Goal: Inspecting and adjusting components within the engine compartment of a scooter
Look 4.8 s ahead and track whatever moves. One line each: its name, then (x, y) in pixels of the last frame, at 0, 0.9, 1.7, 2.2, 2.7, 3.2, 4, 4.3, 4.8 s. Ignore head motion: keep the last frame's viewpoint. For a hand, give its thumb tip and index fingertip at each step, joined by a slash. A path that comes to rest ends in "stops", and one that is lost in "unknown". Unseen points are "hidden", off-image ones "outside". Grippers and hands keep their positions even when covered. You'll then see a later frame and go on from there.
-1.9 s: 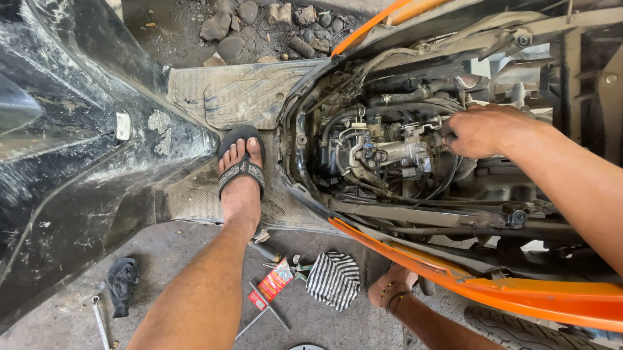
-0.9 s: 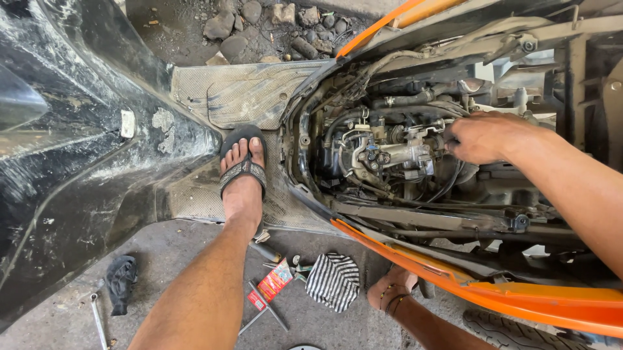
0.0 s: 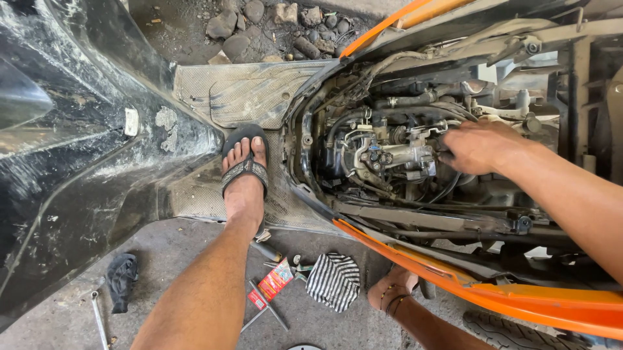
right hand: (449, 167)/(459, 163) (440, 163)/(458, 160) (438, 164)/(456, 161) (437, 166)/(456, 159) (436, 164)/(458, 164) (438, 165)/(456, 160) stops

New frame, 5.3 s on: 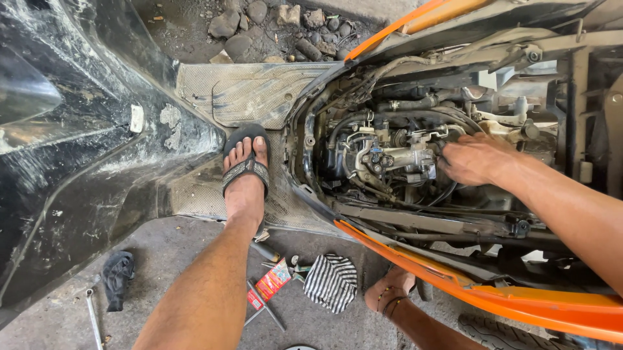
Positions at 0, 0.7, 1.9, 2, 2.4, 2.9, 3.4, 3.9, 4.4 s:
left hand: (261, 166)/(258, 136) (266, 160)/(257, 136) (260, 161)/(255, 139) (260, 165)/(257, 140) (262, 152)/(246, 138) (252, 172)/(257, 143) (270, 151)/(253, 139) (252, 163)/(254, 138) (254, 169)/(257, 142)
right hand: (437, 168)/(460, 172) (441, 160)/(455, 148) (450, 155)/(464, 145) (448, 154)/(466, 148) (438, 147)/(448, 137) (461, 133)/(466, 120) (463, 136)/(469, 110) (453, 129)/(458, 115) (458, 131)/(463, 123)

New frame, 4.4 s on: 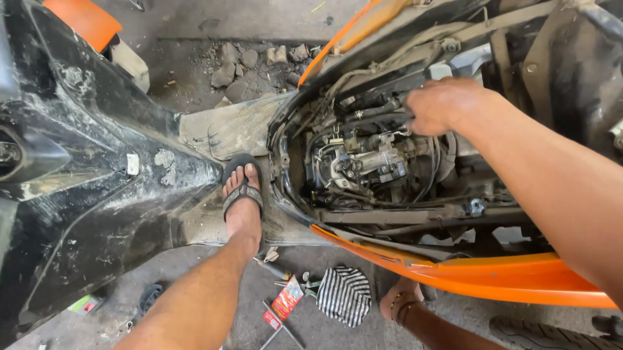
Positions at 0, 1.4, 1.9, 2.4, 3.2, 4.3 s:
left hand: (246, 191)/(247, 168) (251, 174)/(243, 167) stops
right hand: (412, 125)/(420, 117) (412, 142)/(420, 120) (414, 141)/(413, 133) (412, 146)/(415, 140) stops

